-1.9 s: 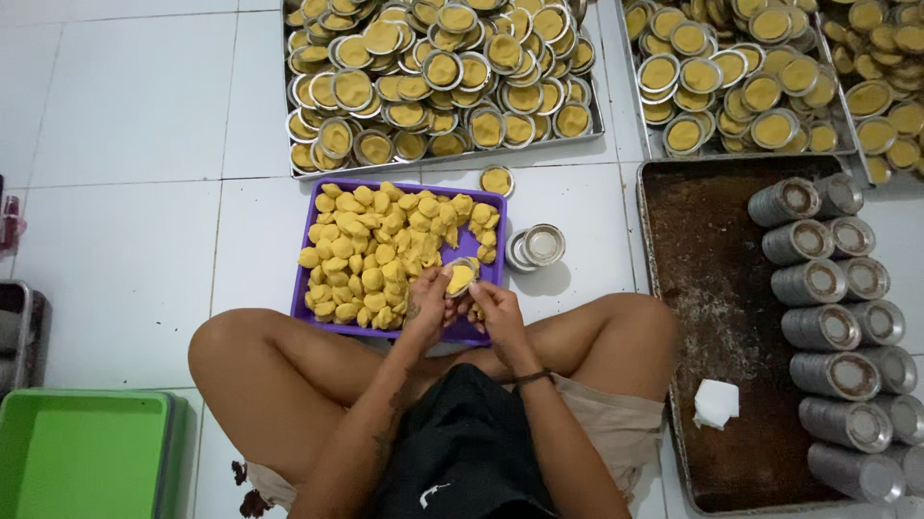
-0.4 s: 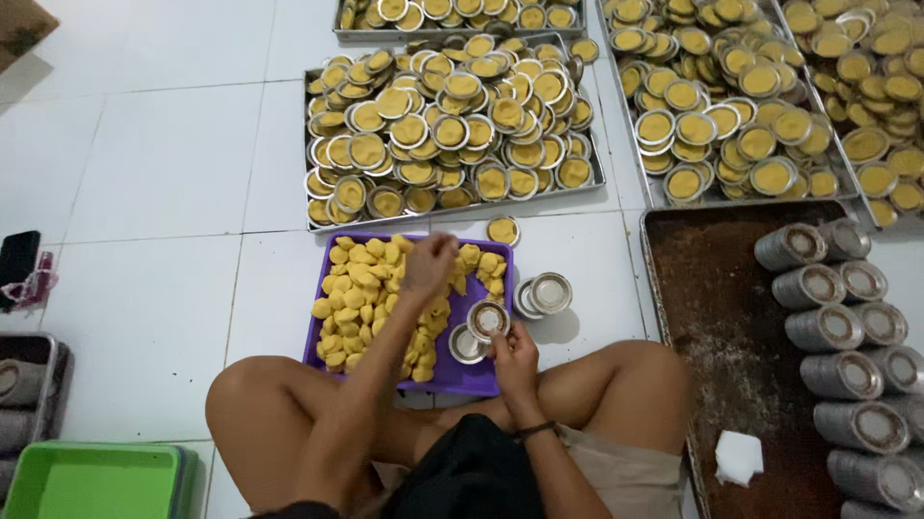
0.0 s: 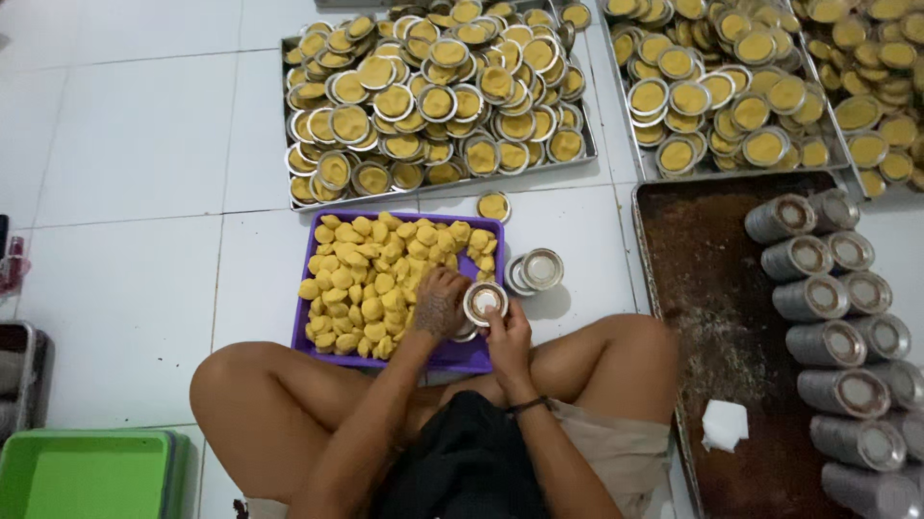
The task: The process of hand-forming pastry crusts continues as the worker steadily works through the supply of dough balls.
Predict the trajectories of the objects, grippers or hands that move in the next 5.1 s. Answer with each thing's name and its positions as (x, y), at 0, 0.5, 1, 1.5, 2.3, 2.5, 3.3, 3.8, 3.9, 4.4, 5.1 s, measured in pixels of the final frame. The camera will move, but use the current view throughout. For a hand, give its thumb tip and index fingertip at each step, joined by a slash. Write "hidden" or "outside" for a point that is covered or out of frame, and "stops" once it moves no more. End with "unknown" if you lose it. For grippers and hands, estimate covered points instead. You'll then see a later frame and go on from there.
round metal tart mold: (485, 303) (485, 304) (481, 304) (471, 321) (428, 235) (393, 110) hidden hidden hidden hidden hidden
round metal tart mold: (462, 329) (462, 329) (462, 329) (462, 329) (462, 329) (462, 329) (462, 329) (462, 324) (462, 324) (462, 320) (474, 313)
yellow dough ball: hidden hidden (442, 302) (468, 318) (428, 235) (393, 110) hidden hidden hidden hidden hidden
yellow dough ball: hidden hidden hidden hidden hidden hidden (469, 295) (468, 309) (474, 310) (449, 296) (474, 309)
left hand: (470, 296)/(471, 284) (459, 271)/(461, 253) (451, 308)/(435, 287) (474, 327)/(458, 307) (412, 229)/(417, 237) (413, 180)/(407, 173) (469, 299)/(468, 281) (470, 316)/(462, 304) (476, 317)/(470, 305) (452, 301)/(443, 296) (467, 306)/(461, 292)
right hand: (489, 306)/(491, 307) (488, 305)/(490, 302) (484, 311)/(486, 309) (483, 310)/(477, 317) (478, 308)/(476, 305) (478, 306)/(474, 307) (496, 302)/(491, 302) (477, 306)/(478, 308) (478, 307)/(477, 316) (470, 323)/(473, 317) (481, 308)/(477, 313)

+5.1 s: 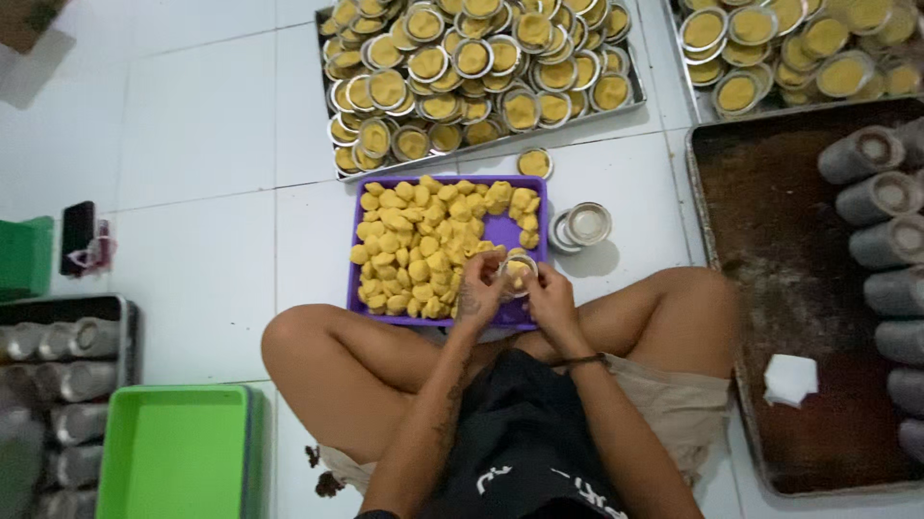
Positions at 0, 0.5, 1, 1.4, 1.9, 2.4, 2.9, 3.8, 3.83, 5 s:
round metal tart mold: (517, 274) (519, 274) (485, 191) hidden hidden hidden hidden hidden hidden hidden
round metal tart mold: hidden hidden (498, 293) (498, 293) (498, 293) (498, 293) (513, 284) (509, 286) (508, 286) (494, 271)
yellow dough ball: (517, 271) (517, 272) (484, 188) hidden hidden hidden hidden hidden hidden hidden
left hand: (510, 268)/(503, 255) (517, 267)/(512, 272) (483, 187)/(481, 195) (513, 265)/(510, 254) (496, 274)/(480, 259) (504, 293)/(501, 283) (511, 282)/(510, 276) (507, 265)/(499, 259) (501, 264)/(496, 261) (492, 260)/(489, 258)
right hand: (524, 269)/(520, 275) (521, 268)/(516, 266) (532, 260)/(524, 258) (534, 258)/(525, 258) (527, 262)/(522, 259) (532, 266)/(529, 267) (513, 271)/(510, 289) (510, 285)/(509, 284) (509, 285)/(508, 285) (508, 280)/(501, 287)

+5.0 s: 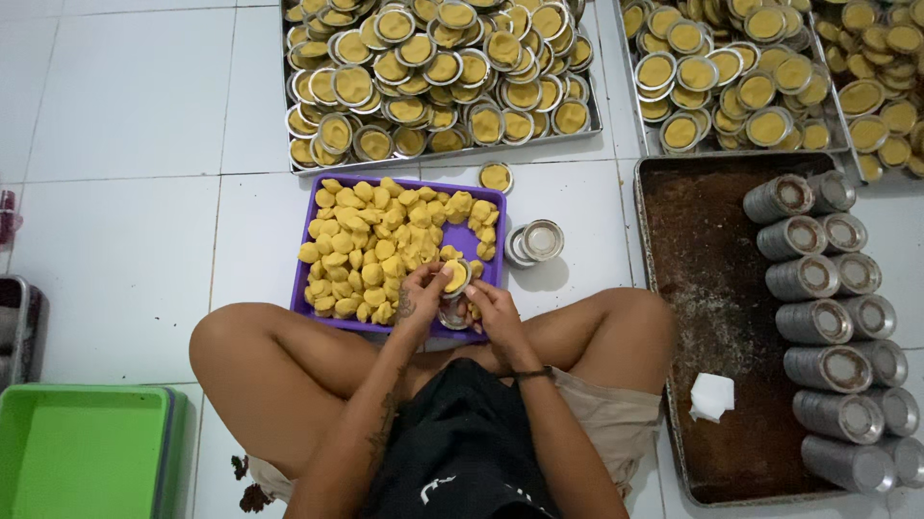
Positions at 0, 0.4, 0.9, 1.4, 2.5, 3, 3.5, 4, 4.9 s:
round metal tart mold: hidden hidden (470, 277) (468, 277) (444, 265) (469, 274) stops
left hand: (451, 268)/(448, 266) (457, 272)/(452, 267) (453, 270)/(448, 274) (445, 267)/(443, 276) (441, 271)/(433, 274) (462, 269)/(465, 271) (451, 264)/(450, 254) (443, 256)/(437, 226) (443, 259)/(431, 229)
right hand: (466, 288)/(458, 295) (472, 293)/(467, 293) (486, 286)/(480, 285) (481, 284)/(478, 281) (483, 289)/(482, 273) (473, 274)/(487, 265) (489, 277)/(488, 279) (485, 277)/(485, 278) (481, 277)/(480, 278)

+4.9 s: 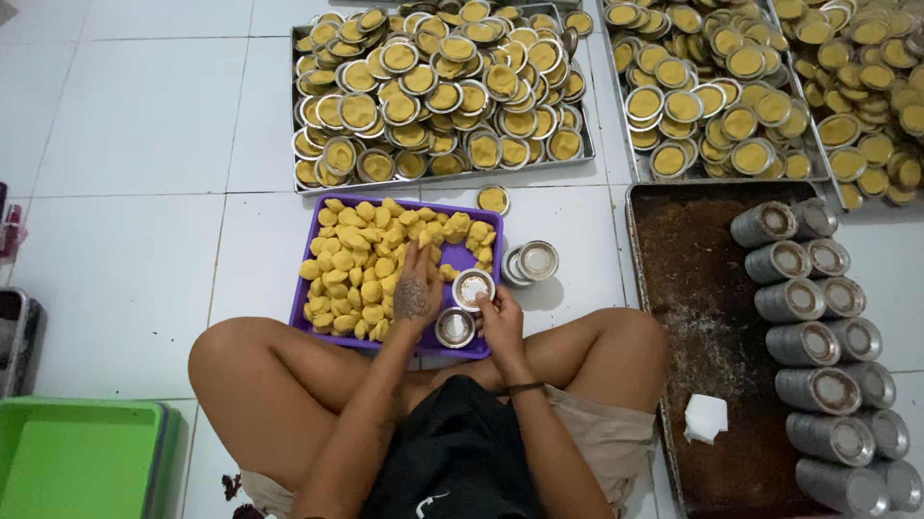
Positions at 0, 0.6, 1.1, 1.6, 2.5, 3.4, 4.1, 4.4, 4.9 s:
yellow dough ball: hidden (454, 272) (479, 293) (478, 292) (472, 298) stops
left hand: (442, 276)/(431, 247) (444, 258)/(448, 278) (478, 290)/(471, 285) (473, 283)/(469, 270) (473, 278)/(471, 281) (471, 282)/(469, 290) stops

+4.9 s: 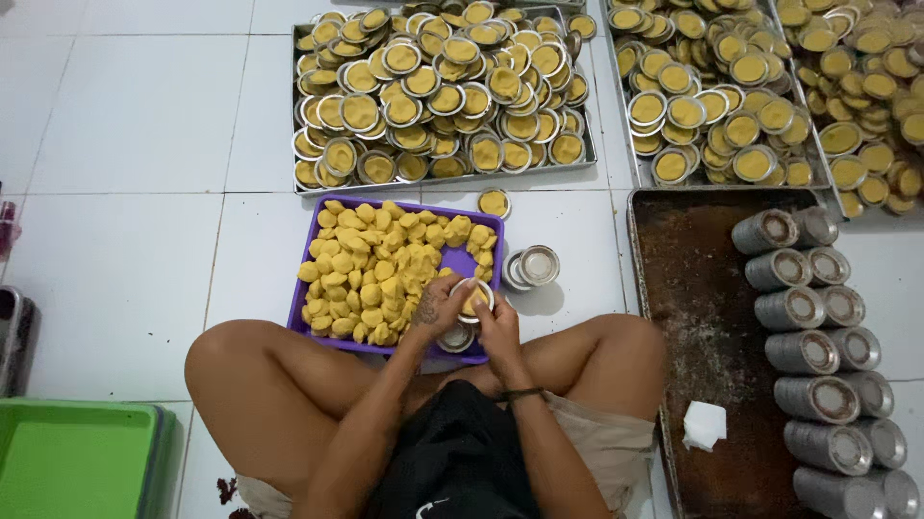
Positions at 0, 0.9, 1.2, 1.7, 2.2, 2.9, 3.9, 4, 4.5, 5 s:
round metal tart mold: (472, 300) (471, 294) (472, 294) (465, 278) (463, 270) (459, 246) (424, 105) stops
yellow dough ball: (472, 300) (473, 294) (474, 294) (465, 278) (463, 270) (459, 246) (424, 105) stops
left hand: (473, 278)/(468, 293) (466, 273)/(461, 292) (472, 275)/(461, 295) (458, 268)/(461, 277) (457, 268)/(458, 268) (459, 248)/(454, 246) (444, 289)/(456, 263) (454, 285)/(456, 263) (452, 271)/(446, 258) (441, 282)/(443, 270)
right hand: (478, 297)/(474, 294) (458, 301)/(466, 292) (468, 296)/(472, 303) (469, 294)/(465, 301) (467, 296)/(462, 302) (465, 297)/(459, 304) (452, 342)/(457, 295) (450, 345)/(458, 304) (440, 343)/(458, 318) (439, 342)/(459, 331)

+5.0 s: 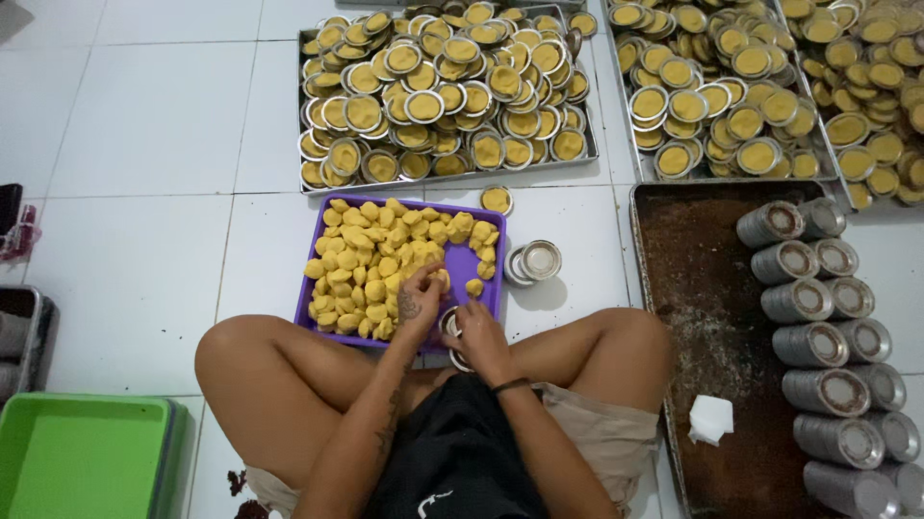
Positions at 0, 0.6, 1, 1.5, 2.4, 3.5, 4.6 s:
round metal tart mold: (458, 324) (474, 319) (473, 313) (457, 304) (463, 304) stops
yellow dough ball: (437, 275) (458, 303) (478, 313) (457, 302) stops
left hand: (444, 279)/(446, 267) (467, 305)/(454, 293) (486, 317)/(471, 312) (454, 296)/(448, 293) (458, 296)/(460, 300) (463, 301)/(459, 303) (466, 302)/(464, 294)
right hand: (442, 338)/(461, 327) (480, 276)/(478, 294) (494, 276)/(477, 291) (471, 287)/(466, 294) (472, 293)/(464, 296) (471, 290)/(464, 291) (475, 286)/(466, 282)

